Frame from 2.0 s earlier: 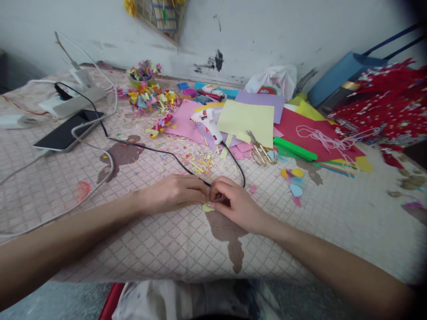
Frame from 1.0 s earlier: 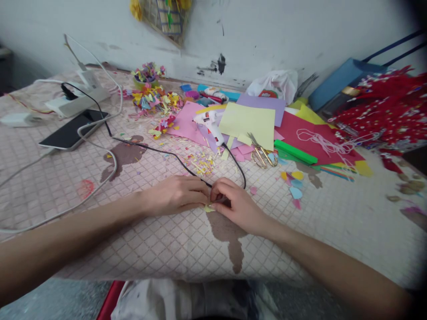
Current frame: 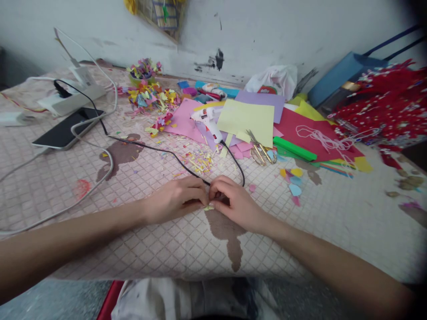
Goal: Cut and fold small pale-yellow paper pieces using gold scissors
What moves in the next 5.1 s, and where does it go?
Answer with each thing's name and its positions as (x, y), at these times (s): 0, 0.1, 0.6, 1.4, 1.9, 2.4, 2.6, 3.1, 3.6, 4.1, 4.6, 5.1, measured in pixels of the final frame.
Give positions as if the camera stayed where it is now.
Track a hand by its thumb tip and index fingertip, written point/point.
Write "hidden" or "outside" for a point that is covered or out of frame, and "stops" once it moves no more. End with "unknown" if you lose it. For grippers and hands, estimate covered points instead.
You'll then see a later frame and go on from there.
small pale-yellow paper piece: (208, 207) (208, 207) (209, 207) (208, 207) (209, 206) (210, 203) (209, 203) (208, 202) (208, 203) (211, 192) (214, 189) (213, 185)
left hand: (205, 204)/(208, 208) (204, 203)/(207, 207) (207, 202)/(205, 205) (207, 202)/(205, 204) (206, 202)/(205, 204) (207, 201)/(207, 195) (207, 204)/(208, 195) (207, 208)/(209, 193) (208, 209)/(208, 193) (213, 198)/(207, 204) (218, 194)/(213, 196) (219, 189)/(212, 192)
right hand: (215, 202)/(212, 203) (215, 202)/(213, 202) (216, 202)/(212, 203) (217, 206)/(210, 209) (222, 219)/(206, 214) (224, 220)/(207, 217) (226, 220)/(209, 213) (228, 213)/(214, 211) (216, 205)/(211, 202) (216, 191)/(216, 185) (219, 185)/(222, 191) (218, 182)/(222, 188)

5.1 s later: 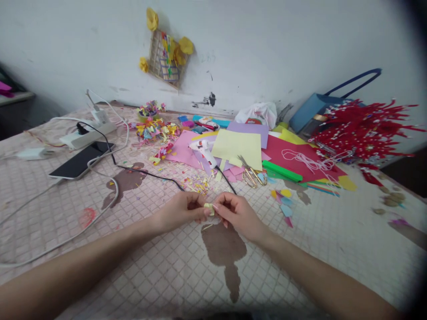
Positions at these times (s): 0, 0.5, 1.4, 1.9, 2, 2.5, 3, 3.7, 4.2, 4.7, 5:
left hand: (215, 213)/(209, 216) (214, 217)/(208, 215) (211, 207)/(210, 204) (210, 208)/(208, 205) (210, 205)/(207, 202) (211, 208)/(209, 204) (211, 205)/(209, 202) (211, 203)/(209, 202) (212, 204)/(209, 201) stops
right hand: (213, 207)/(217, 212) (215, 204)/(216, 211) (214, 208)/(211, 209) (214, 208)/(211, 206) (215, 206)/(211, 202) (214, 205)/(214, 205) (212, 205)/(213, 203) (212, 204)/(214, 201) (212, 205)/(213, 201) stops

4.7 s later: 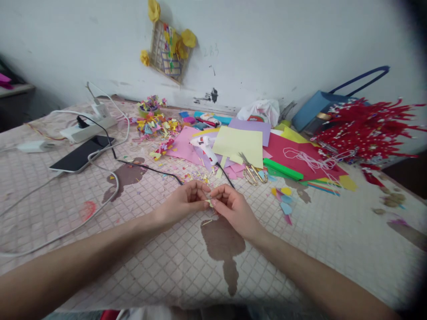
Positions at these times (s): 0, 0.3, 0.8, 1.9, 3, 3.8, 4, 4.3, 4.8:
small pale-yellow paper piece: (209, 203) (209, 202) (208, 205) (210, 208) (206, 203) (203, 193) (198, 184) (195, 180) (192, 181)
left hand: (212, 205)/(210, 194) (211, 202)/(209, 195) (208, 202)/(207, 191) (211, 208)/(209, 199) (211, 202)/(206, 192) (205, 193)/(201, 183) (197, 184)/(193, 175) (194, 180)/(190, 172) (192, 180)/(189, 173)
right hand: (212, 201)/(212, 198) (213, 202)/(210, 198) (213, 205)/(206, 207) (210, 204)/(213, 212) (209, 201)/(209, 203) (218, 190)/(215, 196) (224, 185)/(222, 191) (227, 185)/(224, 190) (225, 188)/(224, 195)

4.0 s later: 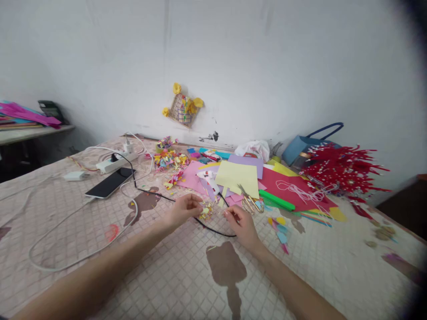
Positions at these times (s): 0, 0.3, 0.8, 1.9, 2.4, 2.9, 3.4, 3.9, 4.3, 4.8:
small pale-yellow paper piece: (206, 211) (203, 208) (200, 208) (191, 195) (174, 176) (173, 175) (170, 182) (172, 179) (170, 180) (168, 181)
white hot glue gun: (209, 179) (209, 179) (209, 179) (209, 179) (209, 179) (209, 178) (209, 178) (205, 178) (200, 178) (190, 177)
left hand: (205, 210)/(201, 203) (202, 208)/(198, 201) (200, 207)/(197, 201) (189, 194)/(188, 191) (172, 174)/(170, 173) (172, 175)/(170, 173) (169, 183)/(168, 180) (170, 182)/(170, 180) (167, 183)/(168, 181) (164, 182)/(164, 179)

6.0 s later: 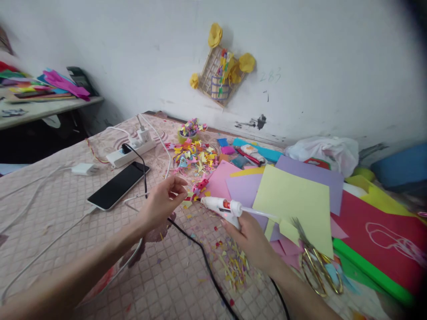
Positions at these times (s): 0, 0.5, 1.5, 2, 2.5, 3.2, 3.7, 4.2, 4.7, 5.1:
white hot glue gun: (224, 208) (239, 211) (242, 209) (241, 208) (242, 208) (248, 201) (239, 199) (239, 206) stops
left hand: (186, 194)/(187, 187) (192, 195)/(192, 185) (191, 195)/(191, 186) (191, 195)/(192, 185) (193, 195)/(190, 184) (194, 191)/(191, 181) (182, 232)/(180, 238) (190, 262)/(189, 269) (262, 303)/(275, 298) (259, 304)/(276, 298)
right hand: (226, 220)/(216, 206) (239, 225)/(232, 224) (241, 223)/(237, 227) (242, 223)/(237, 223) (242, 222)/(235, 217) (246, 215)/(243, 212) (239, 213)/(235, 204) (258, 233)/(253, 220) (286, 295)/(267, 289) (282, 301)/(267, 291)

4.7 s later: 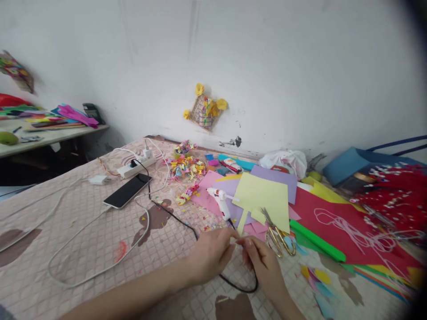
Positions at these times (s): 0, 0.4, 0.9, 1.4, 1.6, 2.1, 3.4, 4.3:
gold scissors: (276, 233) (276, 233) (276, 233) (276, 233) (276, 233) (272, 227) (292, 227) (285, 226)
left hand: (230, 247)/(238, 242) (230, 250)/(239, 244) (228, 259)/(235, 257) (241, 293)/(242, 296) (241, 293)/(242, 296) (237, 287)/(241, 294) (222, 250)/(228, 253) (190, 200)/(189, 194)
right hand: (246, 242)/(238, 247) (244, 247)/(238, 248) (248, 248)/(241, 250) (263, 233)/(256, 227) (263, 232)/(256, 224) (271, 231)/(266, 227) (291, 231)/(296, 230) (288, 234)/(292, 231)

